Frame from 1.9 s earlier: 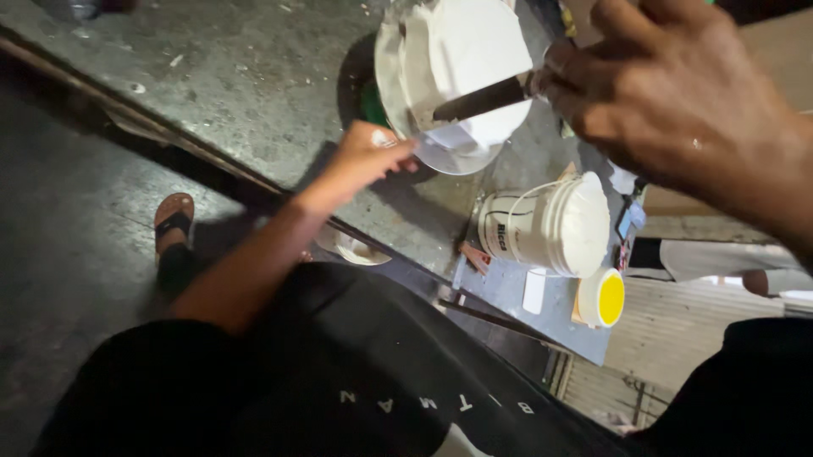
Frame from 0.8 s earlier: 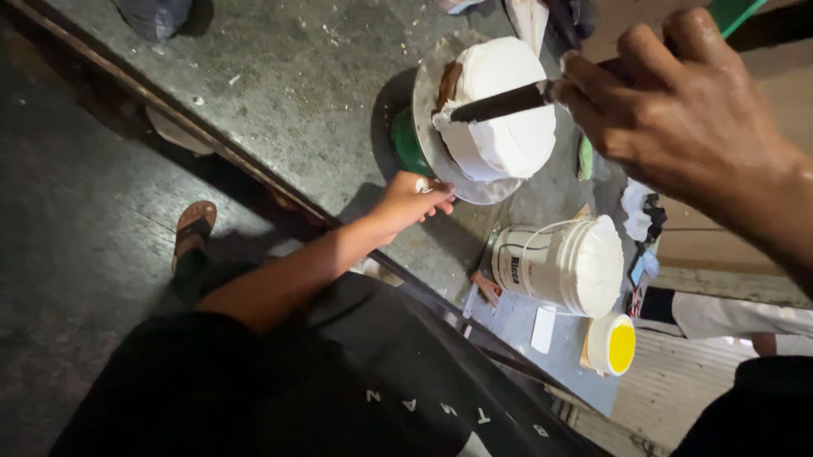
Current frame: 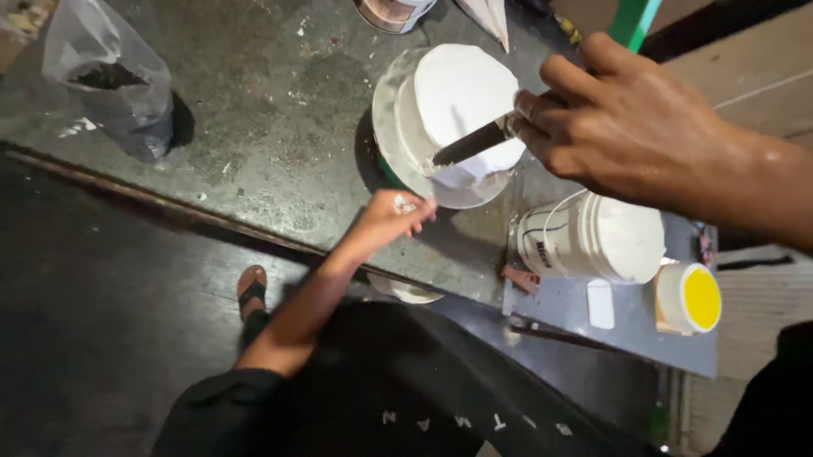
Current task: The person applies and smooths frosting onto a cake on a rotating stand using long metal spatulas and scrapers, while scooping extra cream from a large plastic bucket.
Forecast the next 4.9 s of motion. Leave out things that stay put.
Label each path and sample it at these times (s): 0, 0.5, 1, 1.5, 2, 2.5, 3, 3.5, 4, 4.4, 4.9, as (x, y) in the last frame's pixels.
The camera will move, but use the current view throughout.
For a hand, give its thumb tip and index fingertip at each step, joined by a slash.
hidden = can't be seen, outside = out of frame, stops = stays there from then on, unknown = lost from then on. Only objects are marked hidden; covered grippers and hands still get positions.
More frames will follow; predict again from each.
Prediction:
long metal spatula with green tag: (493, 133) (480, 88) (682, 201) (600, 272) (632, 289) (614, 282) (647, 277) (592, 179) (589, 123) (548, 151) (433, 101)
white frosted cake on turntable: (455, 114) (461, 122) (440, 91) (434, 102) (430, 100) (438, 111) (423, 103) (418, 101) (419, 99) (421, 100) (410, 99)
left hand: (425, 200)/(428, 210) (397, 163)/(397, 178) (382, 160)/(385, 169) (376, 155)/(375, 166) (370, 155)/(370, 163) (377, 165)/(377, 172) (336, 129)/(350, 154) (349, 146)/(352, 162) (321, 55)/(341, 56) (307, 55)/(333, 69) (328, 114)/(331, 125)
right hand: (573, 146)/(544, 119) (580, 104)/(538, 76) (680, 225)/(677, 205) (614, 280)/(613, 277) (649, 313)/(644, 308) (629, 293)/(627, 294) (662, 308)/(661, 297) (666, 231)/(659, 204) (677, 159)/(672, 138) (658, 185)/(616, 141) (541, 104)/(492, 55)

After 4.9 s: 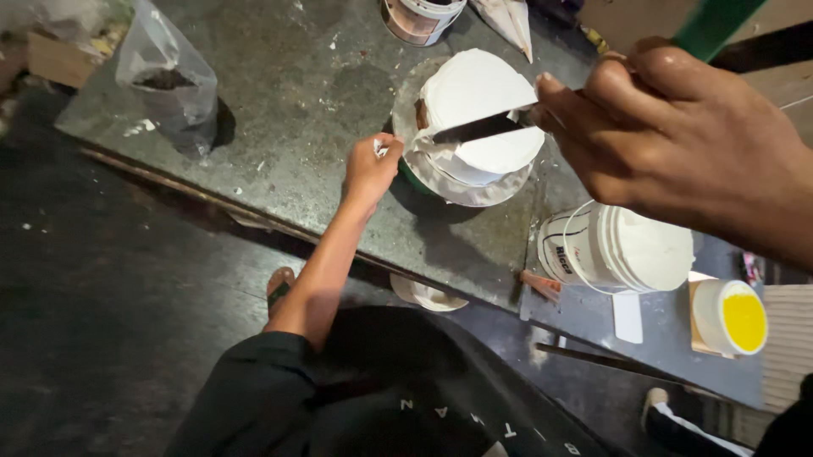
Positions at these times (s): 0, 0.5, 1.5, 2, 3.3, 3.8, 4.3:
long metal spatula with green tag: (502, 123) (481, 120) (494, 130) (475, 103) (553, 142) (518, 62) (588, 162)
white frosted cake on turntable: (473, 121) (482, 118) (478, 115) (480, 118) (480, 122) (497, 140) (490, 132)
left hand: (399, 138)/(401, 148) (431, 168)/(424, 181) (423, 163)/(419, 174) (463, 195)/(462, 196) (461, 206)/(463, 210) (478, 214)/(476, 213) (464, 207)/(461, 211)
right hand: (601, 119)/(554, 81) (575, 107)/(525, 77) (578, 134)/(574, 111) (543, 107)/(540, 89) (604, 160)/(606, 156) (601, 99)/(605, 82) unknown

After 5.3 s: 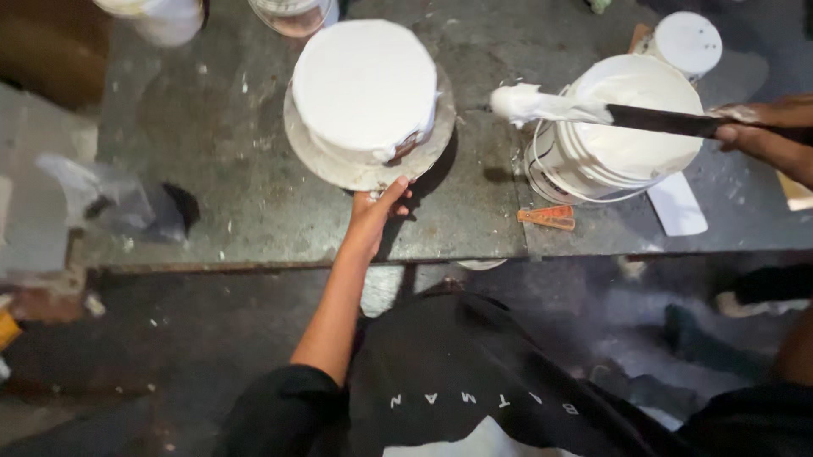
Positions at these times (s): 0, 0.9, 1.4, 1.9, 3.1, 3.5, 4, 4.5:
long metal spatula with green tag: (661, 122) (354, 137) (356, 133) (373, 131) (338, 123) (371, 135) (360, 139) (383, 135)
white frosted cake on turntable: (366, 96) (389, 95) (382, 96) (379, 100) (385, 98) stops
left hand: (403, 182)/(403, 176) (347, 167)/(363, 170) (353, 171)/(368, 174) (354, 174)/(372, 183) (412, 182)/(417, 178) (368, 170)/(375, 165) (335, 154)/(348, 150) (340, 152)/(352, 152)
right hand: (727, 132)/(718, 119) (429, 99)/(386, 86) (439, 77)/(394, 76) (456, 84)/(428, 80) (398, 81)/(398, 60) (448, 95)/(461, 66) (427, 119)/(425, 110) (449, 119)/(446, 104)

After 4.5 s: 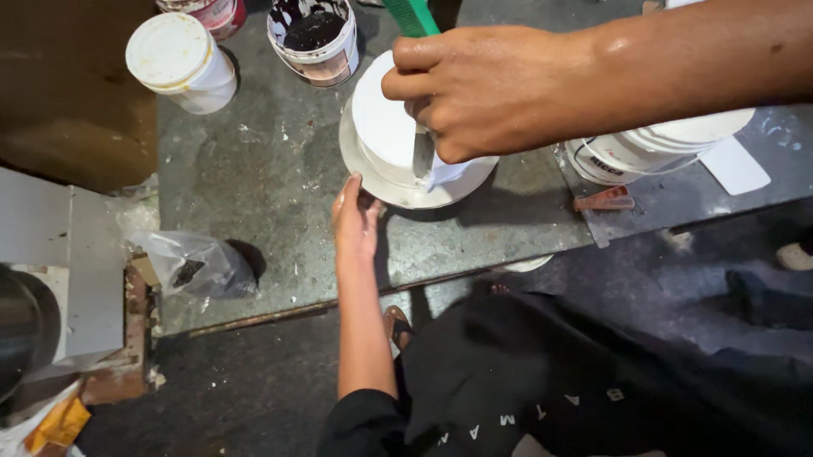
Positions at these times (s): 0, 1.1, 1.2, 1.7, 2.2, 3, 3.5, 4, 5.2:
long metal spatula with green tag: (423, 142) (425, 147) (428, 148) (417, 145) (423, 148) (412, 154) (421, 153) (422, 149) (438, 160)
left hand: (368, 181)/(378, 180) (399, 193)/(414, 183) (419, 202)/(426, 195) (438, 217)/(445, 207) (397, 204)/(400, 211) (370, 192)/(381, 189) (390, 200)/(393, 196) (402, 204)/(406, 199) (398, 193)/(413, 195)
right hand: (484, 116)/(479, 103) (484, 120)/(484, 110) (486, 120)/(488, 109) (485, 113)/(484, 106) (472, 80)/(478, 62) (455, 76)/(471, 47) (482, 124)/(474, 117) (482, 125)/(476, 116) (493, 126)/(493, 119)

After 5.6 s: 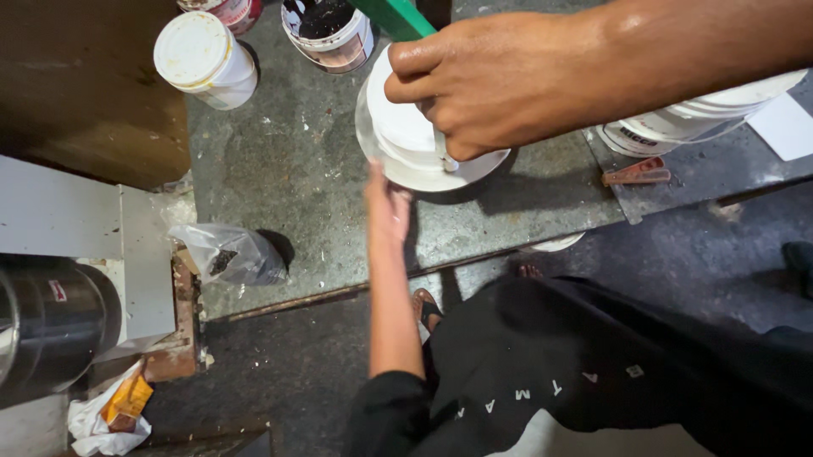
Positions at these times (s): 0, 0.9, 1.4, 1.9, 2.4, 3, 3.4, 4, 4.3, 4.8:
long metal spatula with green tag: (442, 146) (550, 41) (780, 122) outside outside (723, 97) (589, 122) (576, 152) (577, 151) (584, 152)
white frosted cake on turntable: (419, 114) (434, 104) (420, 111) (408, 108) (396, 107) (411, 113) (427, 105) (436, 102) (434, 105) (435, 109)
left hand: (386, 165)/(397, 156) (393, 175)/(399, 169) (363, 153)/(373, 147) (369, 173)/(376, 175) (374, 176)/(381, 165) (378, 179)/(379, 172) (379, 163)/(384, 167) (526, 207)/(534, 207) (501, 201)/(509, 200) (381, 180)/(403, 180)
right hand: (504, 100)/(504, 91) (641, 73)/(615, 60) (799, 168)/(794, 138) outside outside (739, 176)/(738, 183) (624, 148)/(625, 131) (614, 182)/(616, 179) stops

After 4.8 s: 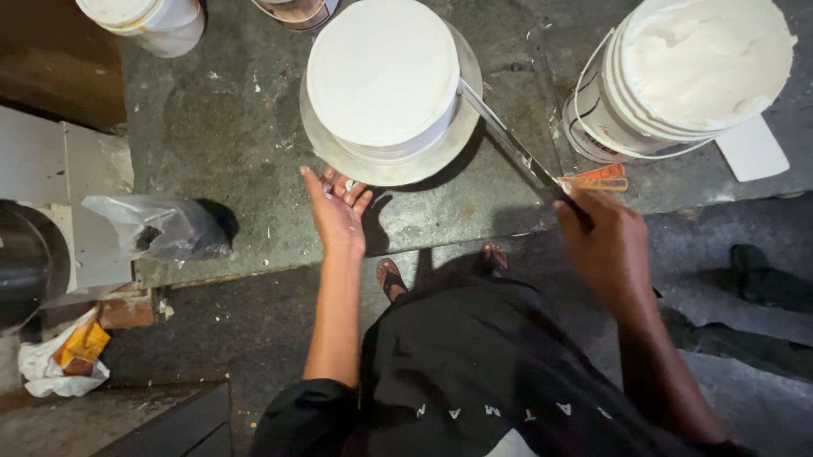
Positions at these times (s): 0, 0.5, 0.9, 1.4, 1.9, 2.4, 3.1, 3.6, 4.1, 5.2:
long metal spatula with green tag: (533, 165) (553, 161) outside (756, 122) stops
white frosted cake on turntable: (386, 84) (375, 78) (382, 79) (382, 79) (375, 81) (372, 78) (374, 90) (376, 94) (393, 77) (261, 217)
long serrated knife with orange handle: (558, 140) (558, 140) (558, 140) (558, 140) (558, 140) (558, 140) (551, 129) (544, 117) (563, 89) (200, 299)
left hand: (321, 167)/(348, 166) (462, 208)/(469, 202) (428, 191)/(436, 190) (422, 212)/(429, 207) (377, 175)/(380, 180) (388, 175)/(394, 182) (380, 180)/(386, 189) (370, 180)/(380, 189) (377, 175)/(398, 184) (284, 384)/(285, 358)
right hand: (559, 203)/(566, 193) (600, 202)/(602, 194) outside (630, 251)/(620, 214) (562, 216)/(568, 179) (562, 207)/(565, 169) (570, 198)/(567, 153) (564, 170)/(577, 145) (539, 151)/(560, 126) (156, 179)/(143, 120)

